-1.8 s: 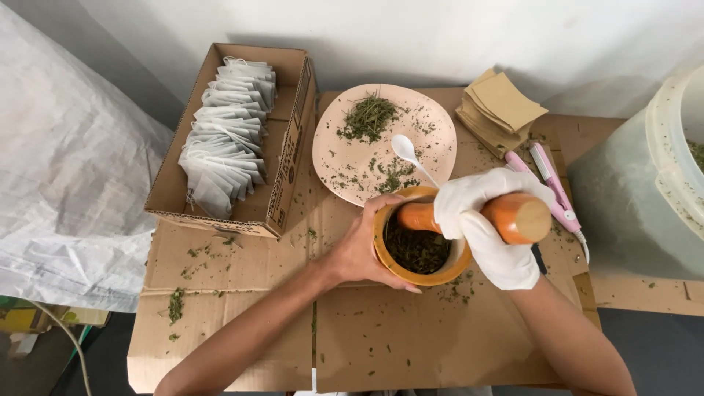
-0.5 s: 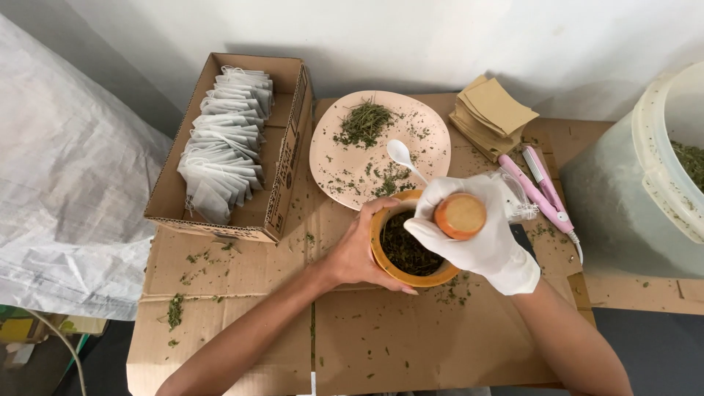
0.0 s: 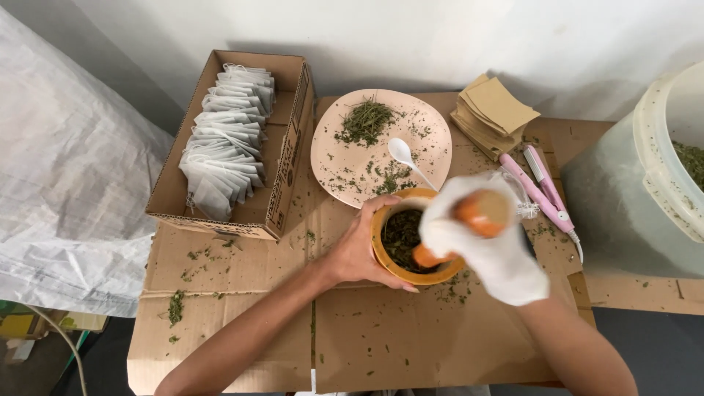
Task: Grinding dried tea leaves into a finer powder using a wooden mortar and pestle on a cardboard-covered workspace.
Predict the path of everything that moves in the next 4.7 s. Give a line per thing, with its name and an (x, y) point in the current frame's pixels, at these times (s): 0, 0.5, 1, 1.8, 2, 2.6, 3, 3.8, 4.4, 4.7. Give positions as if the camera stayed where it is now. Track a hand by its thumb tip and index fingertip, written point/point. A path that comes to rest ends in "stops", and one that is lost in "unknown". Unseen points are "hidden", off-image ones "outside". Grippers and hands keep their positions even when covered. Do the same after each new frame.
wooden pestle: (460, 229) (473, 236) (442, 225) (447, 220) (441, 209) (445, 206) (453, 198) (464, 213) (459, 221) (440, 228)
right hand: (427, 231)/(441, 231) (421, 218)/(430, 226) (420, 226)/(432, 225) (415, 214)/(429, 220) (399, 213)/(414, 221) (399, 216)/(416, 217) (456, 157)/(458, 158) (425, 215)/(442, 207) (431, 220)/(442, 223) (403, 229)/(418, 222)

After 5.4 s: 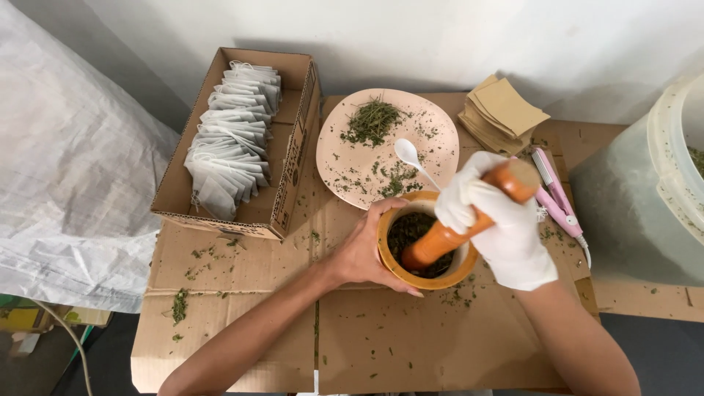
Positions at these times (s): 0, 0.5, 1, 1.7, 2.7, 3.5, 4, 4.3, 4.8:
wooden pestle: (468, 217) (455, 218) (445, 228) (452, 224) (459, 222) (456, 208) (462, 218) (468, 219) (447, 215)
right hand: (461, 196)/(463, 204) (422, 200)/(433, 211) (439, 226)/(449, 229) (412, 219)/(422, 222) (417, 232)/(425, 229) (437, 189)/(445, 199) (434, 198)/(444, 209) (442, 207)/(447, 213) (415, 217)/(420, 215)

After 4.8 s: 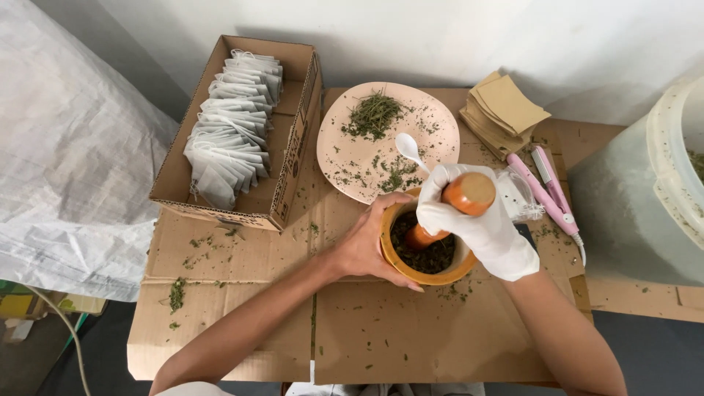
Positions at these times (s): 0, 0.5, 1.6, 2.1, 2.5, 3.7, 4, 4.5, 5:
wooden pestle: (449, 211) (457, 223) (461, 209) (455, 208) (480, 214) (464, 202) (439, 224) (468, 210) (444, 215)
wooden mortar with tea leaves: (429, 236) (429, 237) (426, 232) (425, 233) (422, 225) stops
left hand: (421, 290)/(414, 198) (424, 290)/(416, 197) (423, 285)/(414, 193) (420, 283)/(412, 190) (416, 277)/(403, 186) stops
right hand: (417, 212)/(421, 210) (431, 216)/(440, 218) (440, 197)/(445, 205) (422, 187)/(434, 202) (411, 199)/(420, 199) (429, 189)/(445, 194) (406, 216)/(412, 220) (433, 205)/(445, 204) (406, 202)/(416, 212)

